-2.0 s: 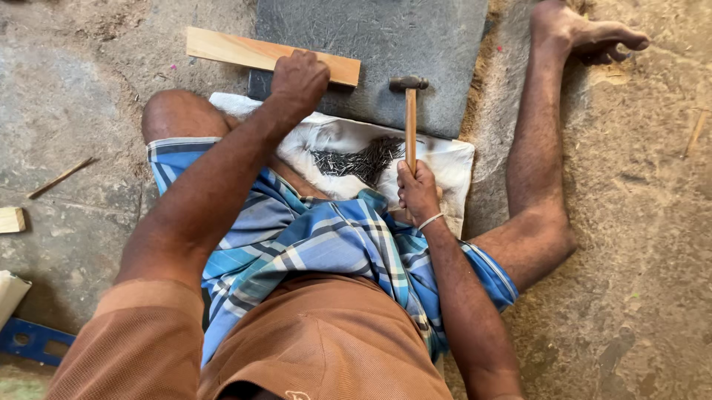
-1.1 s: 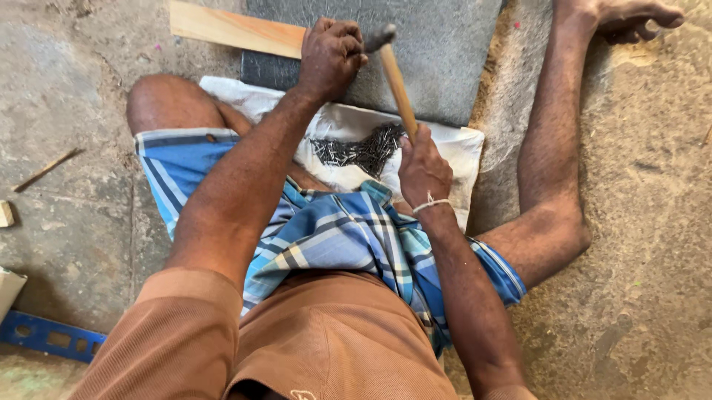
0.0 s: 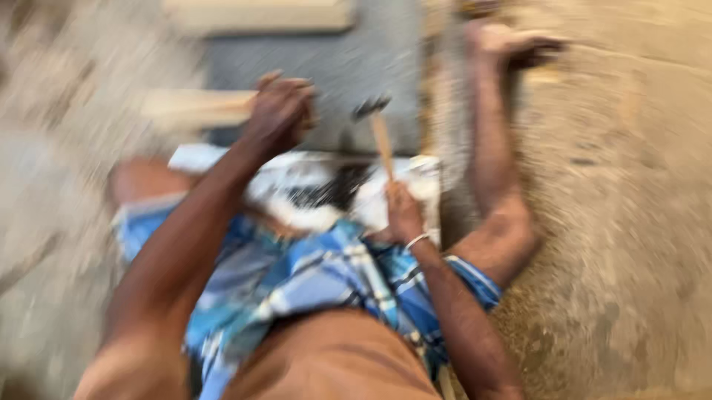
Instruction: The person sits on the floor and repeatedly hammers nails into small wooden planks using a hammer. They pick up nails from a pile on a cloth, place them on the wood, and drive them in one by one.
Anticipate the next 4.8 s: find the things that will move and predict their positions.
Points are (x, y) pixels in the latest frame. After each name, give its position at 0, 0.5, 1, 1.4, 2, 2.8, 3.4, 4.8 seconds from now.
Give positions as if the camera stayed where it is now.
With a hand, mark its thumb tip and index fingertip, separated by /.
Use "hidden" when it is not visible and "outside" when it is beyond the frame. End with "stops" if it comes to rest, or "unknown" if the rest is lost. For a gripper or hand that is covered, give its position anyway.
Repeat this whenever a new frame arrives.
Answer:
hammer with wooden handle: (382, 142) (385, 149) (351, 151) (363, 146) (368, 142) (368, 145) (366, 136) (344, 139)
light orange-streaked wooden plank: (222, 108) (251, 112) (224, 115) stops
left hand: (305, 117)/(311, 87) (179, 101)/(162, 94) (324, 197)/(326, 192) (317, 197)/(322, 191) (311, 185)/(318, 179) (302, 109)/(304, 100) (304, 114)/(304, 104) (297, 106)/(298, 82)
right hand: (387, 182)/(389, 183) (383, 182)/(379, 192) (354, 187)/(354, 198) (362, 183)/(361, 196) (363, 176)/(363, 187) (364, 181)/(367, 191) (370, 184)/(378, 175) (365, 181)/(375, 171)

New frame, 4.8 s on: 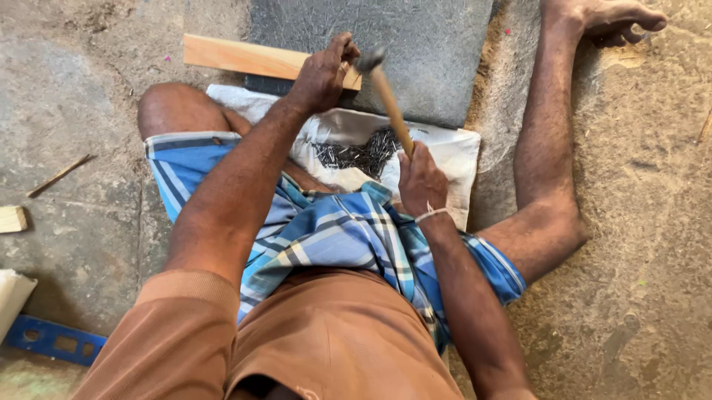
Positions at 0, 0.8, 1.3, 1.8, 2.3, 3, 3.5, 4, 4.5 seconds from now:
hammer with wooden handle: (389, 104) (411, 140) stops
light orange-streaked wooden plank: (270, 62) hidden hidden hidden hidden outside stops
brown cardboard carton: outside outside outside outside (367, 70) outside (24, 320) (90, 312) (73, 356)
left hand: (346, 63)/(351, 36) (264, 42)/(224, 4) (354, 47)/outside (350, 53)/(310, 7) (337, 136)/(282, 26) (29, 276)/outside (93, 300)/(37, 313) (105, 301)/(47, 317) (104, 343)/(85, 345)
right hand: (404, 153)/(417, 144) (442, 114)/(495, 92) outside outside (362, 150)/(372, 90) (350, 101)/(358, 45) (428, 79)/(446, 34) (441, 86)/(458, 43) (442, 87)/(461, 43)

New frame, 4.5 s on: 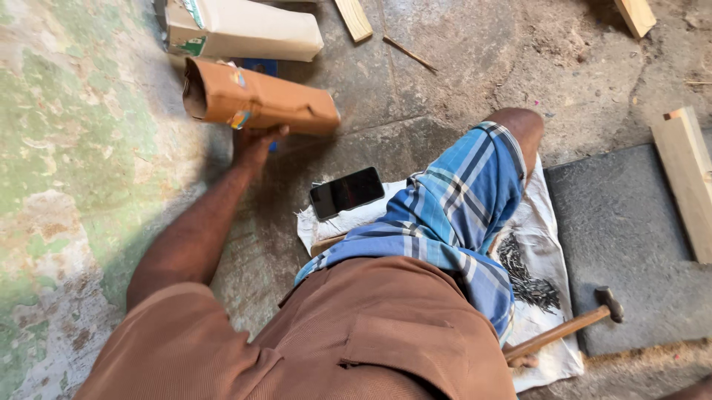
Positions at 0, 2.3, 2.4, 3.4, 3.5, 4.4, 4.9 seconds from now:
hammer with wooden handle: (567, 328) (567, 328) (567, 328) (588, 348) (588, 355) (590, 355) (593, 336)
brown cardboard carton: (261, 100) (352, 135) stops
white carton with red label: hidden outside outside (389, 118) stops
left hand: (288, 127)/(273, 107) outside (299, 25)/outside (565, 252)/(593, 237) (592, 249)/(624, 236) (534, 269)/(546, 274) (527, 283)/(531, 288)

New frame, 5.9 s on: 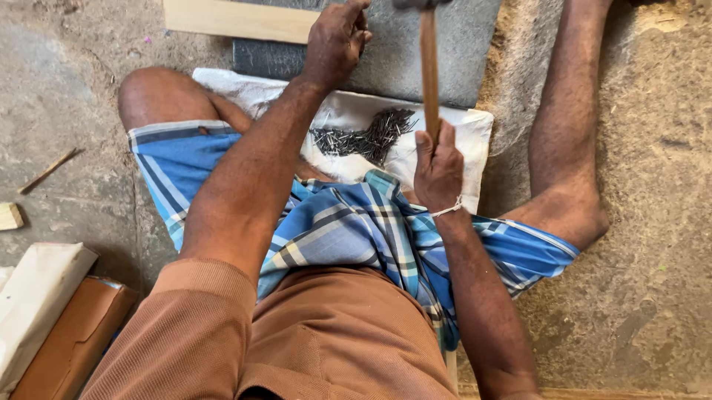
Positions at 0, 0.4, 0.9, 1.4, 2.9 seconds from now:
hammer with wooden handle: (429, 69) (405, 64) (409, 61) (444, 102) (434, 108)
pale yellow wooden plank: (258, 21) (245, 18) (248, 22) (265, 0) (264, 29)
left hand: (368, 34)/(368, 9) (362, 32)/outside (352, 40)/outside outside (322, 29)/(333, 27)
right hand: (420, 134)/(428, 129) (412, 120)/(430, 109) (418, 120)/(429, 122) (438, 139)/(430, 150) (411, 143)/(414, 151)

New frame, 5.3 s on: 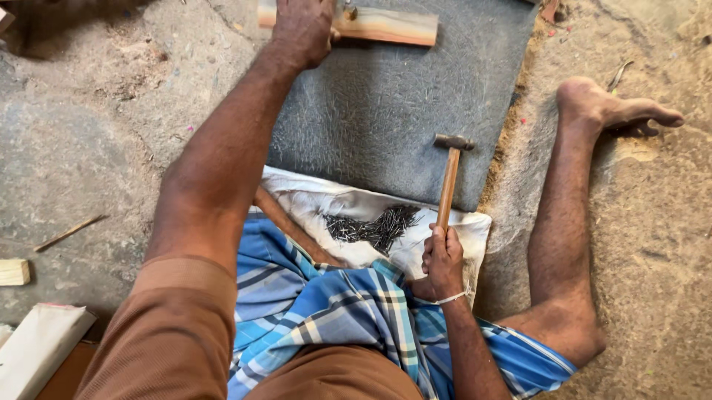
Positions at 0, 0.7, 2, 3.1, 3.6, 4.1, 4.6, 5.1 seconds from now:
hammer with wooden handle: (448, 187) (422, 197) (426, 204) (414, 184) (408, 184) (446, 203) (417, 208) (432, 208)
reddish wooden plank: (348, 22) (315, 158) (315, 158) (304, 150) (308, 159) (307, 138) (309, 172) (309, 172)
left hand: (338, 29)/(330, 1) (372, 231)/(377, 227) (369, 152)/(373, 141) (378, 140)/(380, 131) (371, 150)/(374, 122) (273, 106)/(256, 90) (361, 214)/(367, 208) (371, 231)/(377, 225)
right hand: (437, 229)/(429, 230) (416, 238)/(411, 244) (411, 244)/(409, 244) (418, 234)/(437, 223) (415, 238)/(429, 230) (434, 240)/(426, 245) (409, 250)/(406, 259) (421, 248)/(420, 259)

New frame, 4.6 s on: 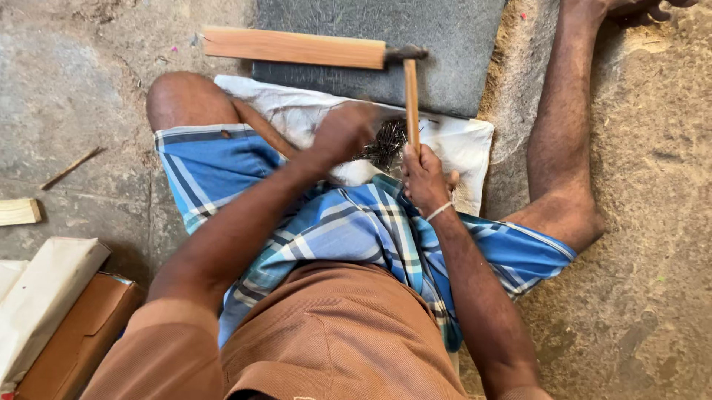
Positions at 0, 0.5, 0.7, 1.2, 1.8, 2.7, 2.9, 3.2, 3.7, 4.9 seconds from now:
hammer with wooden handle: (412, 102) (427, 100) (425, 100) (424, 94) (408, 82) (459, 73) outside outside outside outside
reddish wooden plank: (294, 48) (294, 48) (294, 48) (283, 44) (276, 40) outside outside stops
left hand: (358, 124)/(363, 116) (367, 133)/(373, 127) (361, 92)/(363, 85) (371, 42)/(376, 31) (365, 44)/(367, 30) outside outside (367, 14)/outside (368, 12)/outside (368, 46)/outside
right hand: (407, 148)/(404, 159) (418, 144)/(419, 157) (416, 144)/(412, 152) (413, 138)/(409, 146) (415, 138)/(429, 138) (447, 113)/(452, 106) outside outside outside (396, 48)/(407, 24)

